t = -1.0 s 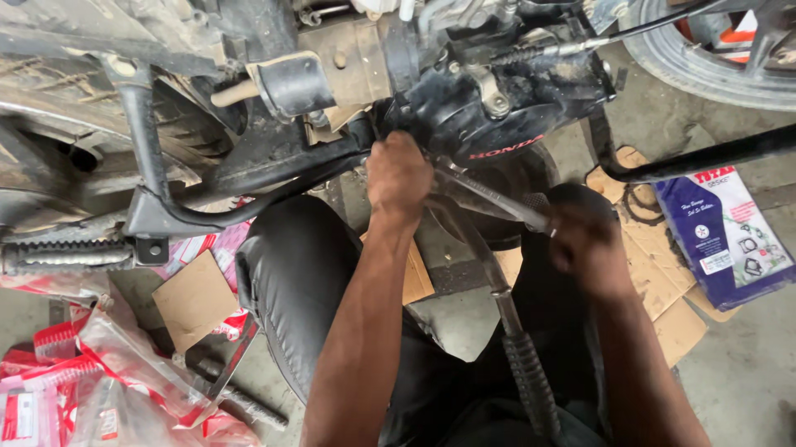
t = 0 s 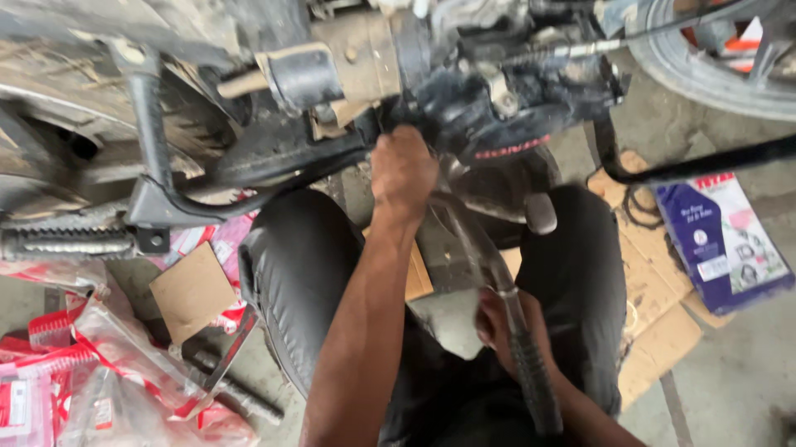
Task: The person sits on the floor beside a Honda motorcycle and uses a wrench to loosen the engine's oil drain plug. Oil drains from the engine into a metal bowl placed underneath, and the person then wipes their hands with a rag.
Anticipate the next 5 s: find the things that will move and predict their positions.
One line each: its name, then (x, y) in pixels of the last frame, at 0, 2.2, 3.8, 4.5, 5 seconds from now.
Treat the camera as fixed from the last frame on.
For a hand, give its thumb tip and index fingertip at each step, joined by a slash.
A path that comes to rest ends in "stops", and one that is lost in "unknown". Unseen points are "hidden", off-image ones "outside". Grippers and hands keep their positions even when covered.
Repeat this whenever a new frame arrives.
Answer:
steel ring wrench: (473, 255) (495, 234) (462, 253) (509, 187) (475, 245)
right hand: (505, 281)/(495, 299) (515, 259)/(509, 251) (484, 289)/(476, 291) (575, 204)/(562, 199) (495, 298)/(484, 291)

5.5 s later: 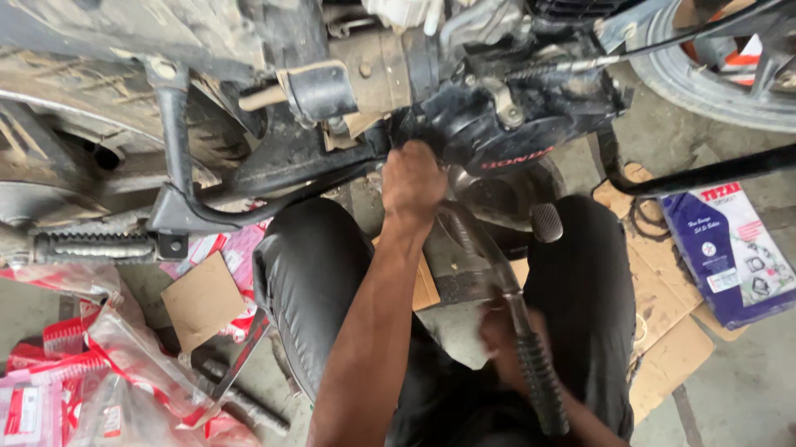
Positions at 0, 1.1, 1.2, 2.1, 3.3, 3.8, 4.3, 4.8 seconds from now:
steel ring wrench: (473, 255) (500, 237) (517, 199) (511, 214) (510, 210) (459, 262) (503, 219) (496, 236)
right hand: (496, 271)/(493, 269) (543, 275)/(537, 279) (573, 226)/(564, 235) (563, 238)/(547, 242) (570, 244)/(557, 236) (471, 315)/(466, 292) (552, 253)/(543, 249) (532, 279)/(516, 274)

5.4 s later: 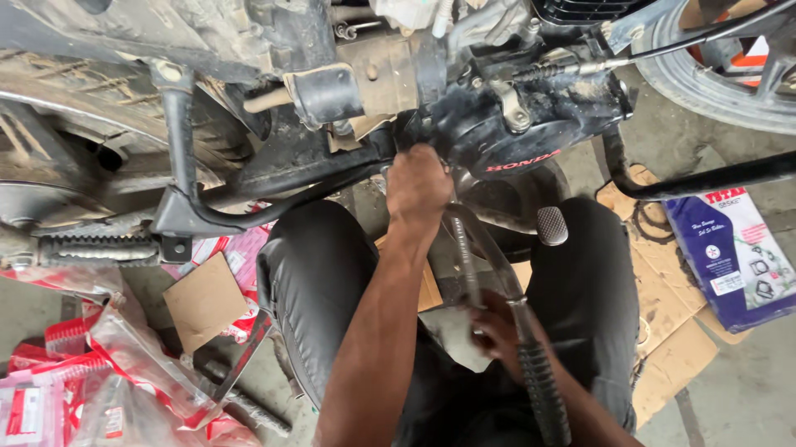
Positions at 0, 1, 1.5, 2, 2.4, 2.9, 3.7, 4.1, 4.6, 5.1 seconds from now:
steel ring wrench: (469, 263) (504, 232) (454, 263) (520, 204) (484, 260) (478, 253) (478, 260) (518, 221) (466, 264) (523, 192)
right hand: (473, 313)/(460, 310) (543, 288)/(551, 298) (459, 325)/(448, 310) (583, 227)/(572, 230) (498, 311)/(491, 297) (497, 294)/(499, 289) (491, 297)/(493, 290) (560, 265)/(567, 269) (479, 319)/(478, 297) (589, 196)/(579, 193)

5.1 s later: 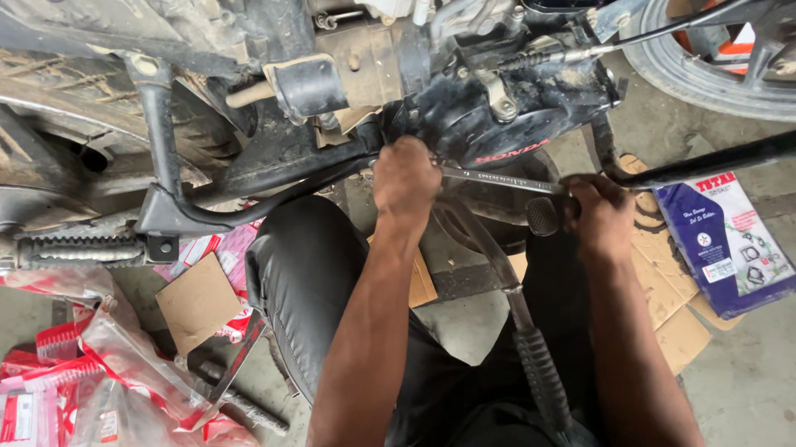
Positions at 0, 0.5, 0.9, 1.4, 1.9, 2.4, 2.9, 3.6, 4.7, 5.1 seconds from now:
steel ring wrench: (512, 183) (473, 248) (509, 206) (461, 257) (507, 200) (486, 228) (451, 251) (462, 252) (502, 213) (479, 247)
right hand: (578, 185)/(567, 183) (500, 283)/(493, 279) (565, 236)/(554, 246) (473, 310)/(465, 296) (571, 208)/(559, 223) (525, 287)/(525, 275) (466, 317)/(458, 295) (483, 292)/(473, 286) (551, 248)/(544, 251) (506, 295)/(500, 274)

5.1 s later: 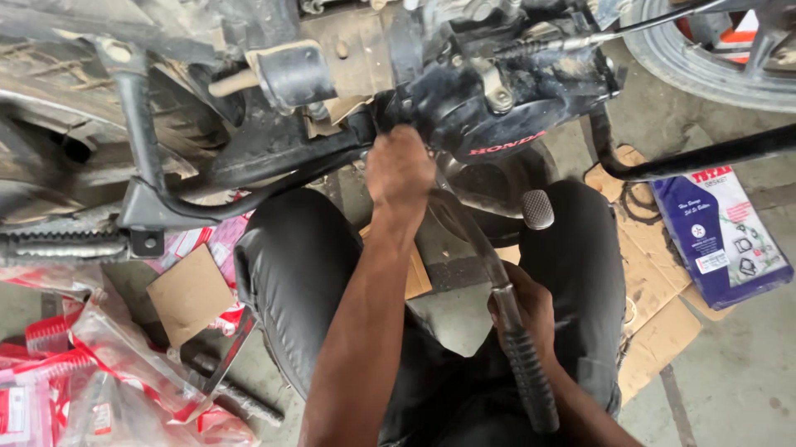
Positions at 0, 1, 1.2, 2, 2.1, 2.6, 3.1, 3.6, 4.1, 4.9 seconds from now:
steel ring wrench: (473, 242) (494, 198) (503, 205) (457, 238) (466, 238) (475, 190) (494, 192) (496, 182) (485, 190) (456, 218)
kick-start lever with ribbed rubber grip: (502, 293) (502, 293) (502, 293) (543, 279) (540, 282) (536, 283) (546, 277) (557, 264) (543, 268) (555, 256)
left hand: (420, 149)/(412, 148) (425, 148)/(415, 151) (477, 175)/(468, 186) (501, 194)/(504, 214) (501, 200)/(500, 218) (476, 228)/(493, 226) (493, 266)/(494, 228) (623, 442)/(579, 355) (606, 430)/(556, 361) (623, 373)/(585, 347)
right hand: (498, 290)/(494, 269) (529, 213)/(517, 219) (517, 215)/(524, 233) (460, 246)/(453, 239) (463, 239)/(457, 231) (496, 207)/(488, 203) (507, 203)/(490, 185) (482, 173)/(492, 159) (485, 191)/(492, 183) (450, 220)/(464, 239)

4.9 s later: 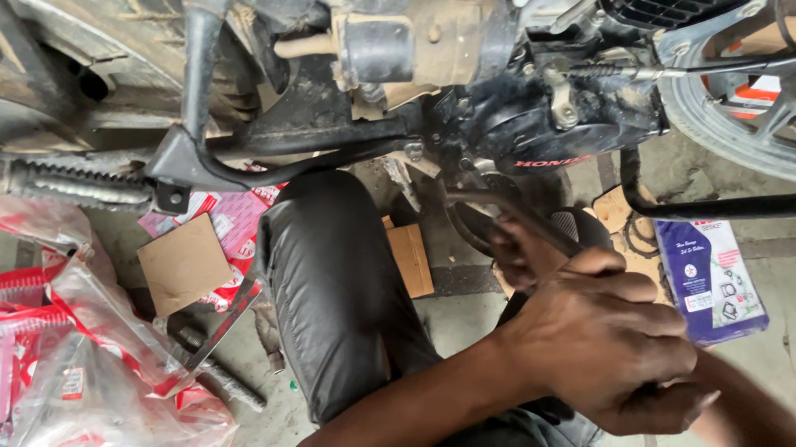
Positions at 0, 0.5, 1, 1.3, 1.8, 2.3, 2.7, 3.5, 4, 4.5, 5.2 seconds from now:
steel ring wrench: (500, 223) (511, 243) (541, 210) (528, 204) (527, 231) (515, 249) (493, 252) (523, 227) (503, 247) (480, 257) (545, 206)
kick-start lever with ribbed rubber grip: (597, 276) (489, 307) (541, 303) (541, 303) (541, 303) (569, 295) (544, 301) (550, 292) (574, 293) (559, 299) (556, 292)
left hand: (708, 403)/(658, 371) outside/(539, 418) (573, 303)/(567, 308) (468, 169)/(447, 185) (470, 155)/(458, 166) (467, 149)/(462, 155) (470, 145)/(451, 150) (462, 157)/(462, 173) (466, 157)/(470, 159) (464, 158)/(448, 168) (469, 157)/(464, 160)
right hand: (494, 225)/(504, 246) (508, 227)/(510, 255) (532, 195)/(530, 212) (532, 186)/(526, 195) (523, 214)/(527, 232) (516, 239)/(514, 255) (490, 242)/(489, 264) (529, 223)/(515, 217) (501, 239)/(498, 260) (485, 255)/(482, 272) (542, 204)/(531, 222)

